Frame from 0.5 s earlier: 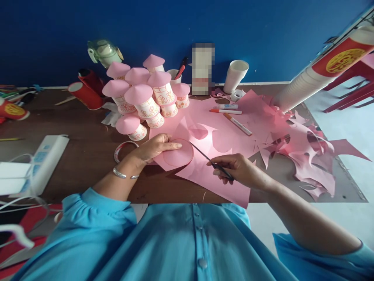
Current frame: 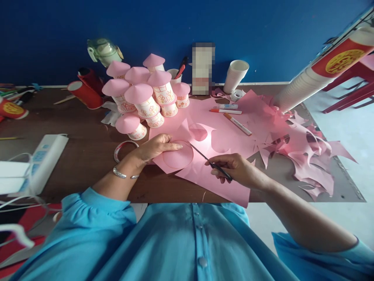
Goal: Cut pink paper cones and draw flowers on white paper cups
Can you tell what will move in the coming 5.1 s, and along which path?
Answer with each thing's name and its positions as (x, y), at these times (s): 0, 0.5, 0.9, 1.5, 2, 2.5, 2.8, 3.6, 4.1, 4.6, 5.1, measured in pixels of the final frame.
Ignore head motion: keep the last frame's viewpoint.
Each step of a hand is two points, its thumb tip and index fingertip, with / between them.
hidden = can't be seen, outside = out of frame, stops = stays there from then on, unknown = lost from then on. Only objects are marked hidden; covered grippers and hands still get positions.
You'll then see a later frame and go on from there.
pink paper circle: (178, 155) (177, 158) (177, 159) (177, 160) (176, 161) (175, 163) (176, 160) (176, 159) (176, 162) (175, 164) (175, 165)
left hand: (186, 147)/(168, 150) (185, 150)/(177, 154) (185, 152)/(178, 156) (186, 153)/(178, 156) (186, 154)/(177, 157) (185, 158)/(173, 159) (184, 152)/(179, 155) (183, 154)/(177, 155) (183, 156)/(178, 157) (183, 158)/(179, 159) (182, 161)/(174, 161)

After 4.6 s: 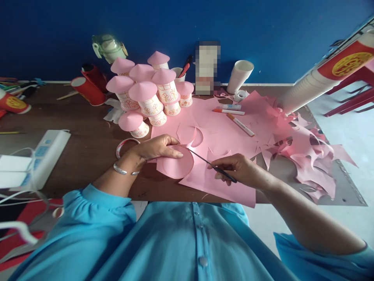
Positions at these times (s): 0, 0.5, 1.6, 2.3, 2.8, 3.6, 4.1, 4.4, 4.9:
black-handled scissors: (214, 166) (212, 167) (210, 166) (210, 167) (211, 168) (213, 162) (212, 159) (210, 158) (208, 157)
pink paper circle: (178, 162) (177, 164) (175, 166) (175, 167) (175, 167) (181, 158) (179, 140) (178, 142) (181, 145)
left hand: (185, 157)/(181, 158) (185, 160)/(176, 160) (185, 163)/(183, 161) (182, 162)/(179, 158) (182, 166)/(183, 163) (184, 158)/(184, 154) (181, 132)/(181, 127) (184, 132)/(186, 126) (184, 137)/(185, 132)
right hand: (211, 174)/(205, 171) (209, 173)/(206, 174) (206, 173)/(201, 170) (207, 173)/(201, 171) (208, 174)/(203, 173) (209, 168)/(204, 165) (208, 163)/(203, 161) (205, 163)/(202, 161) (203, 163)/(200, 160)

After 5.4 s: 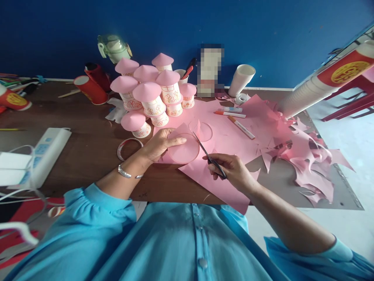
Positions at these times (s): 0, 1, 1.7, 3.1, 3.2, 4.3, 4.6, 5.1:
left hand: (188, 140)/(188, 136) (189, 143)/(189, 138) (188, 142)/(189, 137) (187, 138)/(190, 132) (187, 139)/(189, 133) (190, 144)/(187, 144) stops

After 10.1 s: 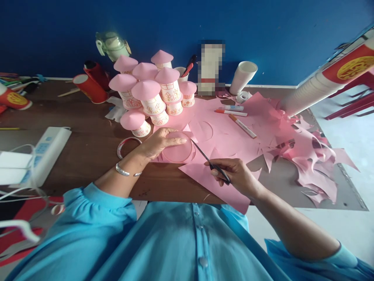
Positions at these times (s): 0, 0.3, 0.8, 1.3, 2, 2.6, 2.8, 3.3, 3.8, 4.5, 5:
black-handled scissors: (211, 164) (210, 163) (210, 163) (211, 164) (212, 165) (209, 163) (207, 161) (204, 160) (203, 160) (205, 161) (206, 162)
pink paper circle: (176, 148) (177, 148) (178, 150) (178, 150) (177, 147) (177, 149) (179, 152) stops
left hand: (188, 142)/(189, 139) (188, 143)/(187, 140) (189, 144)/(189, 143) (190, 144)/(189, 143) (188, 141)/(187, 139) (190, 143)/(189, 142) (192, 147)/(192, 146) (193, 149)/(193, 147) stops
right hand: (208, 170)/(203, 167) (206, 171)/(202, 166) (206, 171)/(201, 166) (207, 170)/(202, 167) (209, 171)/(204, 168) (208, 169)/(202, 167) (205, 166)/(199, 164) (201, 167)/(197, 162) (199, 167)/(197, 163) (202, 168)/(196, 164) (204, 168)/(198, 165)

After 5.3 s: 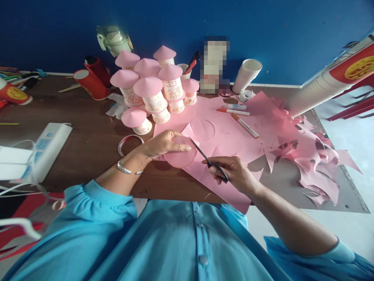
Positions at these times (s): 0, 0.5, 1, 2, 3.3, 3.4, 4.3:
black-handled scissors: (209, 162) (210, 162) (211, 163) (208, 161) (211, 154) (213, 153) (209, 131)
pink paper circle: (179, 151) (179, 149) (179, 147) (180, 152) (180, 148) (181, 145) (183, 131)
pink paper sheet with curved cutouts: (220, 180) (220, 180) (220, 180) (220, 180) (220, 180) (220, 180) (224, 160)
left hand: (194, 150)/(194, 148) (195, 146)/(191, 148) (193, 145)/(189, 146) (193, 150)/(193, 150) (193, 145)/(193, 145) (191, 142)/(192, 141) (185, 127)/(182, 126)
right hand: (207, 166)/(200, 164) (208, 167)/(202, 165) (209, 168)/(202, 166) (204, 169)/(199, 163) (208, 161)/(204, 157) (210, 160)/(206, 154) (200, 140)/(201, 129)

